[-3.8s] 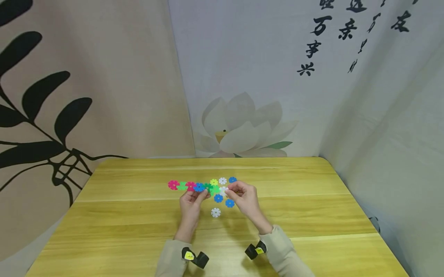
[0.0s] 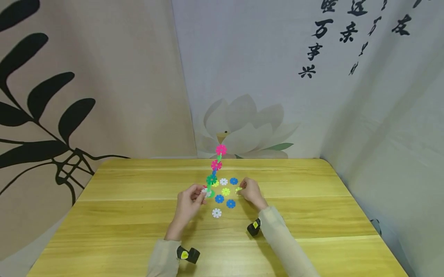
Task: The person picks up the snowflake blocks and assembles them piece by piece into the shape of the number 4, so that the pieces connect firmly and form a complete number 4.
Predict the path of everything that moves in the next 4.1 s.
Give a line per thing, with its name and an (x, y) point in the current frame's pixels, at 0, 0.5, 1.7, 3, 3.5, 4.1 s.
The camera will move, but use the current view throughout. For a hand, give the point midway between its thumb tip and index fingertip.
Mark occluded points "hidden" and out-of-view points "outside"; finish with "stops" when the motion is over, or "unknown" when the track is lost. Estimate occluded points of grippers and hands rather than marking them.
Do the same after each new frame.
multicolored snowflake block chain: (214, 173) (219, 177) (224, 185) (228, 192) (227, 184) (227, 186)
white snowflake block: (206, 192) (207, 193) (207, 197) (208, 202) (208, 197) (206, 198)
yellow snowflake block: (239, 189) (227, 190) (217, 199) (218, 204) (216, 199) (215, 200)
left hand: (202, 192) (203, 193) (203, 197) (205, 201) (204, 197) (203, 196)
right hand: (235, 190) (224, 190) (215, 197) (215, 203) stops

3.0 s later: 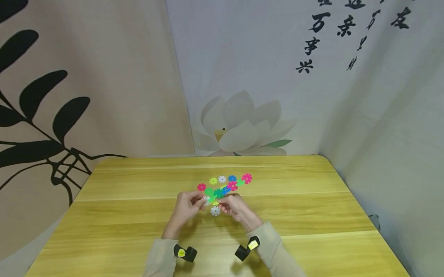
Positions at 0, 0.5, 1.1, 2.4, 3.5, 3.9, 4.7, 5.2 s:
multicolored snowflake block chain: (225, 190) (224, 182) (225, 184) (218, 177) (218, 177) (218, 178) (217, 173) (213, 170)
white snowflake block: (206, 200) (206, 196) (204, 196) (199, 190) (199, 190) (199, 189) (200, 187) (196, 186)
yellow snowflake block: (216, 202) (214, 197) (212, 198) (209, 191) (210, 191) (209, 192) (208, 188) (205, 186)
blue snowflake block: hidden hidden hidden (230, 202) (219, 192) (218, 191) (216, 186) (213, 184)
left hand: (202, 200) (202, 195) (200, 195) (196, 190) (196, 190) (196, 191) (196, 187) (193, 185)
right hand: (213, 202) (213, 198) (210, 199) (225, 202) (215, 191) (216, 190) (216, 186) (213, 199)

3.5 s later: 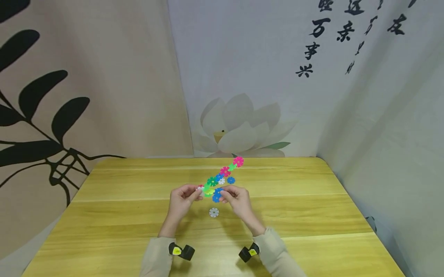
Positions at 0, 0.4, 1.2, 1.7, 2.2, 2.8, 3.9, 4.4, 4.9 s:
multicolored snowflake block chain: (219, 178) (219, 179) (217, 173) (214, 170) (213, 170) (212, 171) (214, 173) (213, 174) (214, 178)
blue snowflake block: (219, 192) (219, 191) (217, 186) (213, 184) (212, 184) (211, 185) (213, 185) stops
blue snowflake block: (216, 199) (216, 199) (216, 199) (216, 199) (217, 198) (217, 198) (224, 184) (222, 187) (220, 190)
right hand: (216, 191) (217, 190) (217, 186) (213, 199) (213, 200) (213, 199) (221, 187) (221, 189) (220, 191)

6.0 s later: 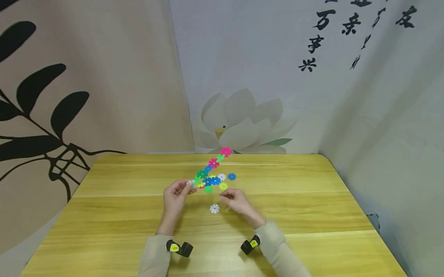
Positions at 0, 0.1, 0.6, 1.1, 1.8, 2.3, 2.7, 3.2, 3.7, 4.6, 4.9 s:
white snowflake block: (214, 209) (214, 209) (214, 209) (214, 209) (215, 209) (216, 208) (220, 197) (225, 184) stops
right hand: (215, 198) (213, 203) (211, 209) (212, 210) (210, 211) (213, 209) (218, 197) (225, 184) stops

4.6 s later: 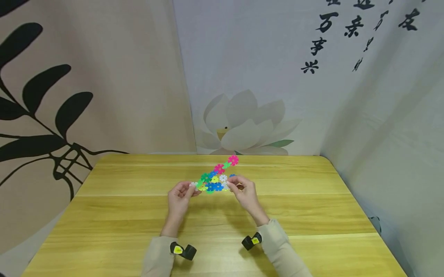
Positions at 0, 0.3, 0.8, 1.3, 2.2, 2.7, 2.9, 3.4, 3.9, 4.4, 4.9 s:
multicolored snowflake block chain: (212, 175) (213, 175) (210, 176) (211, 174) (204, 168) stops
white snowflake block: (194, 186) (194, 185) (191, 188) (190, 185) (184, 183) stops
yellow snowflake block: (203, 189) (203, 188) (200, 189) (199, 187) (193, 183) stops
blue snowflake block: (210, 187) (211, 186) (208, 186) (207, 185) (202, 181) stops
blue snowflake block: (219, 186) (219, 185) (215, 186) (215, 187) (209, 181) stops
white snowflake block: (225, 185) (226, 185) (223, 185) (222, 185) (218, 180) stops
left hand: (191, 185) (194, 186) (203, 186) (203, 187) (199, 184) stops
right hand: (223, 183) (223, 182) (221, 182) (220, 183) (227, 175) (230, 174) (229, 175) (230, 178) (229, 180) (224, 185) (224, 184)

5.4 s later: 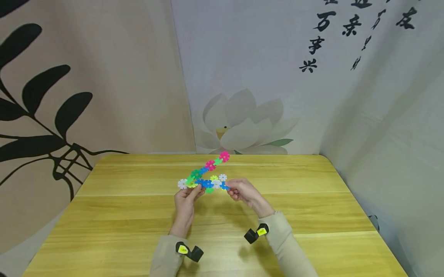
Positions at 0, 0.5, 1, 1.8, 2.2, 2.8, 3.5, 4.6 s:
multicolored snowflake block chain: (204, 171) (203, 172) (199, 175) (203, 179) (205, 178) (205, 173) (204, 175) (187, 167)
white snowflake block: (182, 184) (181, 182) (180, 189) (180, 190) (182, 189) (181, 182) (180, 184) (166, 184)
yellow snowflake block: (192, 185) (190, 185) (189, 190) (190, 192) (192, 191) (190, 186) (190, 187) (175, 184)
blue snowflake block: (201, 183) (199, 184) (197, 188) (198, 192) (200, 190) (198, 186) (199, 187) (184, 182)
blue snowflake block: (208, 184) (206, 186) (205, 189) (207, 193) (208, 192) (206, 187) (206, 189) (193, 181)
white snowflake block: (216, 184) (214, 186) (214, 188) (215, 194) (217, 192) (215, 189) (215, 190) (201, 180)
blue snowflake block: (225, 185) (223, 188) (222, 189) (223, 196) (224, 194) (223, 190) (223, 191) (210, 179)
left hand: (197, 185) (198, 188) (208, 190) (209, 195) (210, 194) (209, 190) (210, 191) (196, 183)
right hand: (222, 187) (222, 189) (222, 190) (222, 196) (221, 194) (223, 193) (222, 194) (221, 173)

